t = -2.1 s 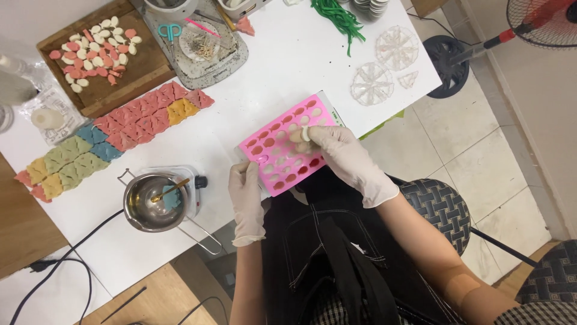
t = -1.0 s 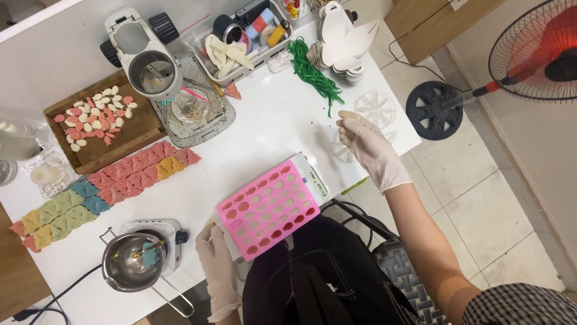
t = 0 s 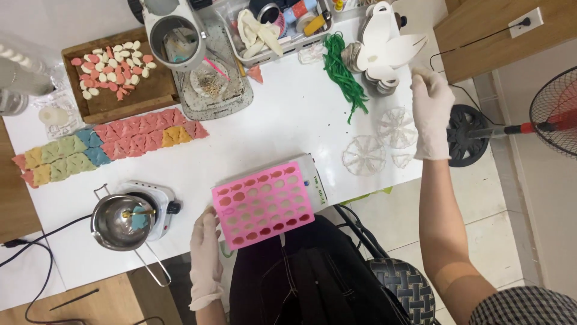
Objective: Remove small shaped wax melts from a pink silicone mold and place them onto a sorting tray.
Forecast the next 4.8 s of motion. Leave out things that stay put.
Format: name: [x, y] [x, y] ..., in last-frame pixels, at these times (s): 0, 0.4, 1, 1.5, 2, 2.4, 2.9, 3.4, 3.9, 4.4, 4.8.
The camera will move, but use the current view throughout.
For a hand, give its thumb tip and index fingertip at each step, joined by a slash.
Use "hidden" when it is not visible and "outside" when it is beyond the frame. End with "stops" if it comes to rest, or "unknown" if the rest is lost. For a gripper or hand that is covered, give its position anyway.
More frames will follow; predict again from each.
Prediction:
pink silicone mold: [263, 205] [268, 198] [266, 196] [267, 194] [264, 194] [266, 192] [272, 190] [275, 198] [247, 213] [247, 215] [272, 200]
white fish-shaped wax melt: [232, 220] [235, 218] [232, 216] [235, 215] [232, 217] [220, 225] [255, 231] [376, 127] [390, 49] [377, 50] [377, 50]
white fish-shaped wax melt: [235, 231] [241, 226] [240, 223] hidden hidden hidden [247, 218] [247, 226] [220, 239] [219, 241] [243, 229]
white fish-shaped wax melt: [243, 207] [249, 202] hidden hidden hidden hidden hidden hidden hidden [225, 219] [252, 203]
white fish-shaped wax melt: [245, 217] [252, 211] hidden hidden hidden hidden hidden hidden hidden [228, 229] [255, 214]
white fish-shaped wax melt: [249, 227] [255, 221] hidden hidden hidden hidden hidden hidden hidden [232, 238] [257, 223]
left hand: [208, 217]/[211, 206] [219, 215]/[228, 205] [226, 217]/[227, 214] [228, 216]/[230, 214] [227, 215]/[228, 213] [228, 212]/[230, 210] [232, 212]/[235, 211] [229, 216]/[236, 208] [201, 232]/[208, 223] [198, 232]/[203, 227] [221, 227]/[229, 219]
right hand: [417, 78]/[417, 71] [332, 179]/[329, 167] [247, 228]/[245, 212] [230, 231]/[224, 211] [230, 228]/[226, 210] [231, 227]/[226, 211] [268, 229]/[264, 218] [378, 133]/[379, 124] [385, 52]/[388, 45] [393, 36]/[391, 32] [428, 49]/[420, 41]

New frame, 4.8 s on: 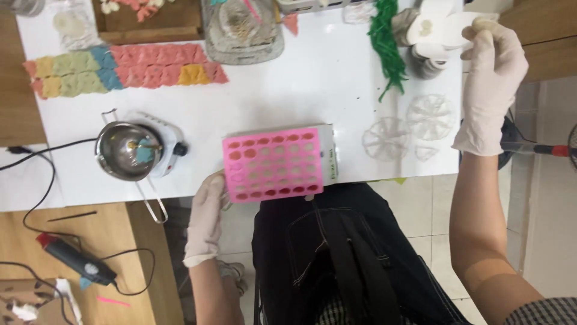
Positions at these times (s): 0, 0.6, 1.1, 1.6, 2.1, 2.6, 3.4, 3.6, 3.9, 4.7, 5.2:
pink silicone mold: [273, 165] [270, 163] [270, 160] [267, 161] [269, 159] [270, 161] [270, 163] [266, 166] [270, 170] [268, 172] [265, 175]
white fish-shaped wax melt: [239, 188] [240, 184] hidden hidden hidden [240, 184] [230, 184] [248, 170] [291, 146] [324, 82] [314, 79]
white fish-shaped wax melt: [252, 164] hidden hidden hidden hidden hidden hidden hidden hidden [246, 173] [243, 175]
white fish-shaped wax melt: [253, 175] hidden hidden hidden hidden hidden hidden hidden hidden [247, 183] [245, 186]
white fish-shaped wax melt: [254, 185] hidden hidden hidden hidden hidden hidden hidden hidden [248, 193] [246, 196]
left hand: [218, 180]/[227, 175] [227, 184]/[232, 178] [231, 181]/[233, 175] [230, 183]/[232, 178] [232, 182]/[234, 177] [231, 182]/[233, 178] [233, 185]/[231, 179] [236, 189]/[227, 181] stops
right hand: [482, 33]/[475, 23] [239, 195]/[237, 183] [229, 199]/[226, 179] [229, 196]/[227, 177] [229, 187]/[226, 175] [230, 199]/[225, 179] [231, 188]/[230, 174] [251, 176]/[248, 162] [298, 152]/[295, 137] [325, 85]/[323, 79] [341, 76]/[341, 58]

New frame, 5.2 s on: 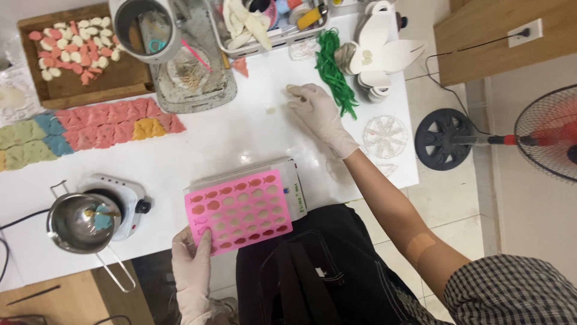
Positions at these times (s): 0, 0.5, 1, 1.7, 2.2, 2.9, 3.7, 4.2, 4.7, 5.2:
pink silicone mold: [239, 211] [240, 210] [243, 209] [240, 212] [243, 209] [243, 209] [242, 208] [233, 209] [238, 197] [239, 193]
white fish-shaped wax melt: [365, 58] [365, 58] [365, 58] [368, 59] [370, 60] [273, 96] [270, 93] [259, 97] stops
white fish-shaped wax melt: [369, 55] [363, 57] [298, 103] [274, 103] stops
left hand: [208, 232]/[197, 228] [210, 231]/[199, 226] [212, 229]/[202, 225] [208, 232]/[198, 227] [212, 228]/[201, 223] [211, 230]/[200, 223] [207, 228]/[198, 220] [198, 221]/[195, 221] [205, 206]/[206, 197] [208, 204]/[207, 196]
right hand: [295, 105]/[293, 90] [362, 53]/[371, 53] [298, 109]/[301, 102] [343, 70]/[342, 60] [369, 58]/[374, 58] [271, 100]/[273, 94] [278, 100]/[271, 92] [251, 185]/[247, 170] [216, 227]/[208, 207] [210, 221]/[211, 201]

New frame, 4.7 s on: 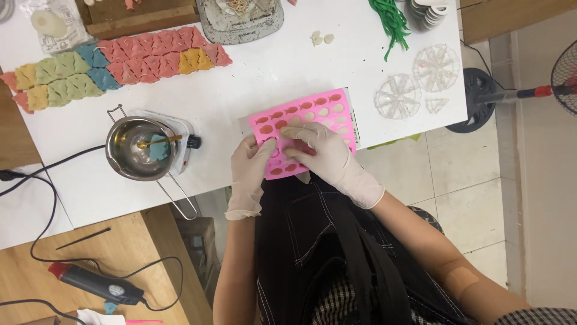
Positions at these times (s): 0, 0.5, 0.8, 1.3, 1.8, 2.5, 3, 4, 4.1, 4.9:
pink silicone mold: [302, 134] [301, 131] [299, 131] [300, 134] [301, 141] [304, 149] [308, 142] [300, 134] [300, 134] [305, 138]
white fish-shaped wax melt: [285, 142] [288, 140] [285, 139] [299, 127] [346, 61] [318, 43] [317, 39] [317, 30] stops
white fish-shaped wax melt: hidden hidden hidden hidden [286, 155] [287, 163] [287, 159] [287, 150] [286, 151] [353, 54]
left hand: [271, 141]/[268, 135] [270, 142]/[268, 135] [270, 143]/[268, 134] [268, 145]/[265, 136] [268, 150]/[261, 143] [271, 157]/[268, 152] [281, 151]/[272, 145] [273, 150]/[269, 129] [274, 150]/[269, 129] [276, 151]/[272, 137]
right hand: [291, 155]/[285, 132] [286, 149]/[286, 128] [284, 147]/[284, 129] [302, 137]/[296, 121] [343, 68]/[346, 58] [319, 43]/[317, 37] [333, 18]/[329, 22] [287, 162]/[280, 140] [287, 161]/[280, 140] [354, 60]/[350, 50]

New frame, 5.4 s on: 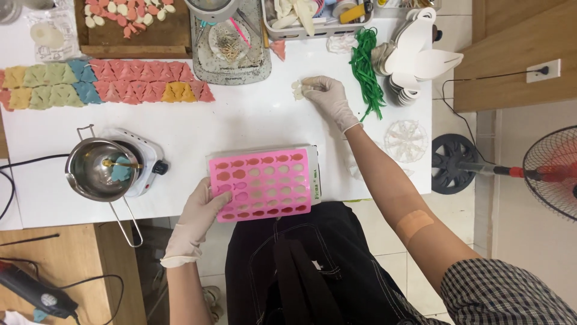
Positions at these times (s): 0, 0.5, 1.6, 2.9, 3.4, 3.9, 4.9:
white fish-shaped wax melt: [243, 207] [243, 208] [244, 197] [228, 204] [232, 201] [298, 159] [298, 70]
left hand: [229, 195]/[227, 179] [229, 196]/[226, 180] [229, 198]/[227, 160] [227, 195]/[230, 160] [229, 192]/[234, 163] [227, 200]/[230, 168] [228, 208]/[228, 181]
right hand: [305, 92]/[304, 82] [309, 87]/[306, 79] [242, 212]/[236, 189] [235, 211]/[230, 195] [238, 209]/[233, 194] [307, 158]/[303, 147] [301, 72]/[296, 73]

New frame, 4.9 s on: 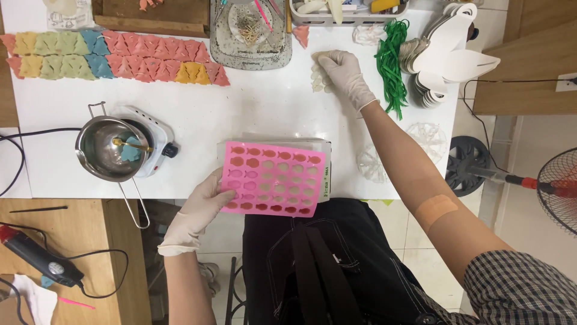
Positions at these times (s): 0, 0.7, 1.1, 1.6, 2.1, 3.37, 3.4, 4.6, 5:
pink silicone mold: [271, 180] [269, 179] [270, 174] [270, 169] [273, 168] [264, 162] [264, 162] [268, 178] [266, 175]
white fish-shaped wax melt: [317, 57] [309, 63] [302, 68] stops
white fish-shaped wax melt: [267, 177] [263, 175] [264, 168] [268, 166] [271, 165] [262, 164] [262, 164] [318, 61] [317, 102]
left hand: [234, 194]/[236, 167] [235, 199]/[232, 169] [241, 188]/[238, 160] [254, 173]/[258, 155] [256, 172]/[259, 152] [245, 164]/[252, 154] [245, 164]/[252, 154] [246, 186]/[248, 165] [245, 183]/[246, 159]
right hand: [320, 59]/[314, 60] [327, 58]/[322, 52] [343, 99]/[337, 90] [280, 175]/[282, 158] [274, 182]/[280, 163] [255, 173]/[260, 154] [256, 173]/[261, 154] [319, 62]/[320, 60] [313, 110]/[318, 102]

